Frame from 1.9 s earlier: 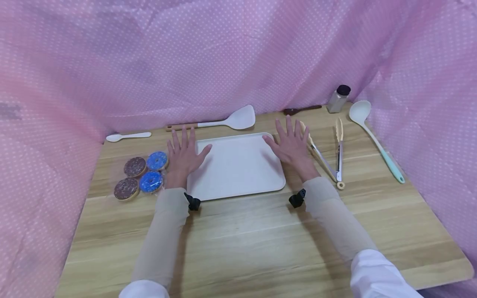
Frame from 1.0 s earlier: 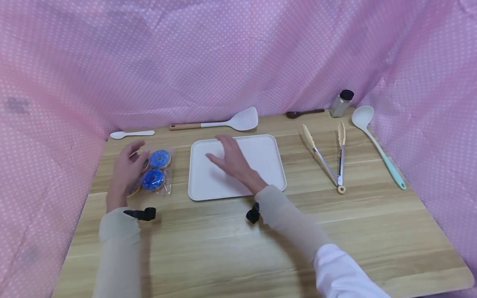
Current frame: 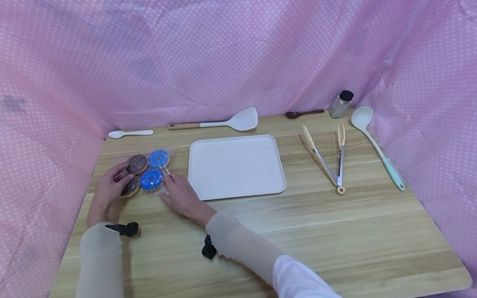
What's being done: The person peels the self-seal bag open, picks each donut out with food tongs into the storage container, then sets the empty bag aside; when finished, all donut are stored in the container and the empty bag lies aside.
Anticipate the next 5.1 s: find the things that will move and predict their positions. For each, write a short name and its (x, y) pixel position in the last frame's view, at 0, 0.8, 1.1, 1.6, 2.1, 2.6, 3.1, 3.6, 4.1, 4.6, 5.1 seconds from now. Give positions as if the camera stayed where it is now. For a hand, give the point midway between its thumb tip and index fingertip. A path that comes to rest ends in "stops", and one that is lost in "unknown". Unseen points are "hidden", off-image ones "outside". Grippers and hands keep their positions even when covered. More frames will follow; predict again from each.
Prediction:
right hand: (157, 190) (166, 184) (162, 183) (160, 181) (164, 179) (162, 172) (169, 168) (164, 163) (170, 161) (168, 157) (171, 155)

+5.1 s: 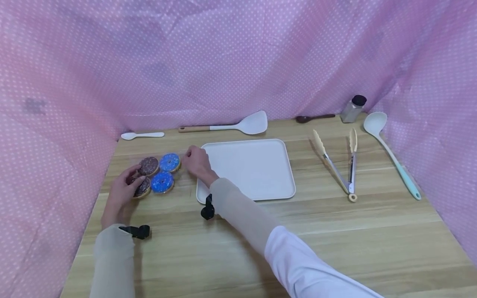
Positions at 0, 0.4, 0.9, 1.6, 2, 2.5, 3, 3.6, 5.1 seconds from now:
left hand: (136, 170) (134, 169) (134, 171) (130, 171) (127, 170) stops
right hand: (182, 157) (187, 155) (189, 158) (183, 177) (180, 180) (179, 179) (175, 167) (186, 158) (320, 137)

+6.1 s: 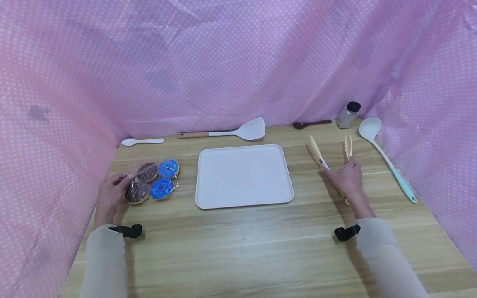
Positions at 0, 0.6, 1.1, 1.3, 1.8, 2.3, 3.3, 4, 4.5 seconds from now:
cream and steel food tongs: (335, 169) (306, 151) (251, 157) (234, 162) (211, 169) (201, 169) (202, 170) (239, 167) (254, 165)
light blue sprinkled donut: (168, 169) (168, 169) (168, 169) (168, 169) (168, 169) (168, 169) (170, 167) (206, 159) (224, 157)
right hand: (336, 164) (302, 149) (249, 158) (232, 162) (210, 172) (201, 172) (202, 173) (239, 170) (254, 168)

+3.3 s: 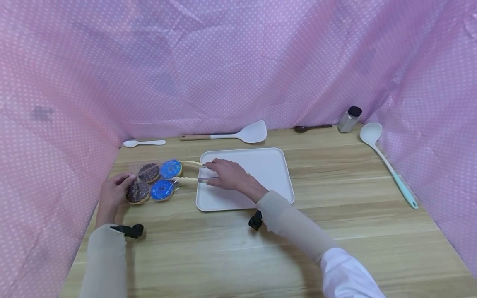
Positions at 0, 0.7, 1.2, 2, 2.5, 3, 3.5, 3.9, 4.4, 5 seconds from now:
cream and steel food tongs: (203, 172) (241, 170) (256, 168) (237, 171) (211, 175) (201, 178) (197, 180) (197, 181) (215, 175) (251, 160)
light blue sprinkled donut: (171, 169) (207, 161) (225, 159) stops
dark blue sprinkled donut: (162, 190) (162, 190) (162, 190) (162, 190) (162, 190) (162, 190) (162, 190) (162, 189) (181, 180) (216, 159)
right hand: (203, 175) (240, 172) (255, 171) (236, 173) (211, 177) (200, 179) (195, 181) (195, 182) (216, 176) (254, 162)

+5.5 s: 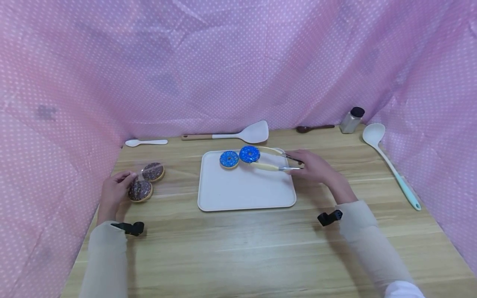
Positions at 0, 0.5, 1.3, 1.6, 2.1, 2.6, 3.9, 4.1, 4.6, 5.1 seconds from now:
cream and steel food tongs: (285, 162) (288, 166) (241, 168) (221, 174) (200, 175) (186, 175) (190, 175) (195, 175) (214, 177) (239, 179)
chocolate sprinkled donut: (154, 172) (154, 172) (154, 172) (154, 172) (154, 172) (154, 172) (160, 169) (164, 169) (180, 170) (203, 171)
right hand: (285, 163) (291, 166) (242, 169) (221, 174) (199, 177) (186, 176) (189, 177) (194, 177) (214, 179) (240, 183)

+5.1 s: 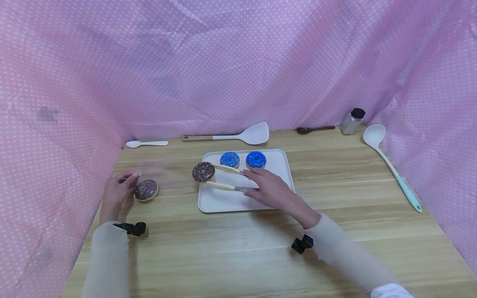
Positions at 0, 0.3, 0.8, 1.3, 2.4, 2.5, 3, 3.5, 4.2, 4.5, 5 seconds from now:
cream and steel food tongs: (240, 180) (252, 185) (259, 192) (259, 190) (211, 173) (210, 175) (210, 176) (198, 176) (182, 179) stops
chocolate sprinkled donut: (203, 172) (217, 176) (224, 182) (221, 187) stops
right hand: (241, 184) (253, 189) (261, 195) (262, 193) (218, 175) (216, 176) (216, 178) (204, 176) (187, 180) (185, 181) (184, 184)

